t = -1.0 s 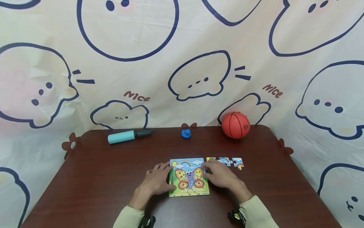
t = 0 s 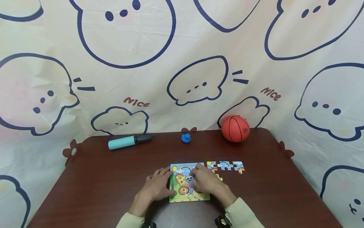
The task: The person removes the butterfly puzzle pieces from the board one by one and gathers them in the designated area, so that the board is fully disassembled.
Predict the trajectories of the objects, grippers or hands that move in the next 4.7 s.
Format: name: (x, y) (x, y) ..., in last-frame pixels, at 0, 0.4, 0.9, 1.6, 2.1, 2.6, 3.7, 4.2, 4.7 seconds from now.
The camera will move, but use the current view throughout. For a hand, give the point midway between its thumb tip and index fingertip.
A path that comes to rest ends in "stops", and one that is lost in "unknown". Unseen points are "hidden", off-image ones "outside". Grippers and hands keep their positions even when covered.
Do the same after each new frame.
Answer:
butterfly face puzzle piece: (189, 181) (190, 181) (190, 181) (190, 181) (190, 178) (201, 176) (225, 179) (229, 179) (228, 179)
right hand: (186, 180) (186, 180) (186, 180) (187, 180) (189, 178) (199, 175) (222, 179) (227, 179) (226, 178)

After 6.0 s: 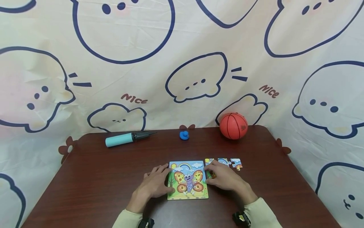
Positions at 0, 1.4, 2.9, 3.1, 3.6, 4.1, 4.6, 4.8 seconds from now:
yellow upper wing puzzle piece: (200, 178) (198, 177) (214, 173) (218, 173) (227, 171) (239, 171) (240, 174) (240, 174)
right hand: (200, 176) (196, 178) (212, 172) (216, 171) (225, 169) (236, 168) (238, 171) (238, 171)

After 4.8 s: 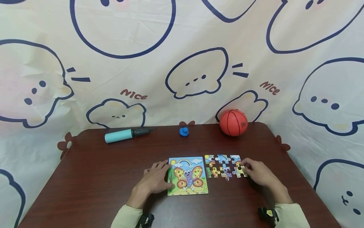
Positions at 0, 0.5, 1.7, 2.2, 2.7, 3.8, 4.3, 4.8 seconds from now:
right hand: (238, 167) (236, 167) (207, 179) (192, 182) (182, 186) (177, 187) (177, 187) (180, 184)

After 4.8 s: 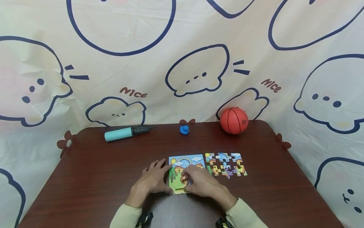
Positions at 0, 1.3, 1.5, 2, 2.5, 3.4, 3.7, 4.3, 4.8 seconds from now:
green grass corner puzzle piece: (180, 182) (206, 181) (210, 182) (216, 184) stops
right hand: (180, 182) (205, 183) (207, 183) (214, 186) (214, 186) (198, 183) (193, 183) (188, 184) (189, 183)

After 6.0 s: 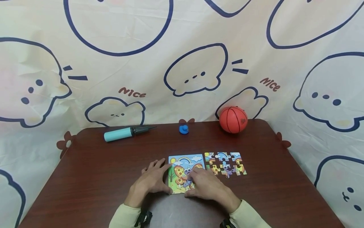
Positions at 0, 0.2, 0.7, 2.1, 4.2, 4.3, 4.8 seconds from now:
butterfly lower body puzzle piece: (185, 184) (186, 183) (191, 184) (220, 180) hidden hidden hidden
right hand: (183, 188) (184, 188) (189, 187) (219, 180) (206, 179) (204, 179) (197, 181)

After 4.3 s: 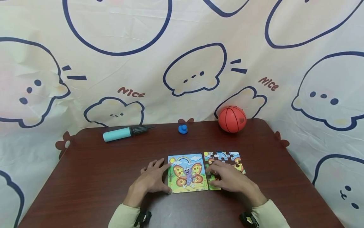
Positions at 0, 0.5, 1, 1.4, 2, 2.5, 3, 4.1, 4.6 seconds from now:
orange lower wing corner puzzle piece: (201, 183) (201, 183) (200, 183) (200, 182) (199, 180) (206, 178) (221, 175) (241, 179) (245, 181)
right hand: (204, 179) (196, 181) (193, 184) (194, 180) (194, 176) (201, 173) (214, 169) (236, 172) (239, 174)

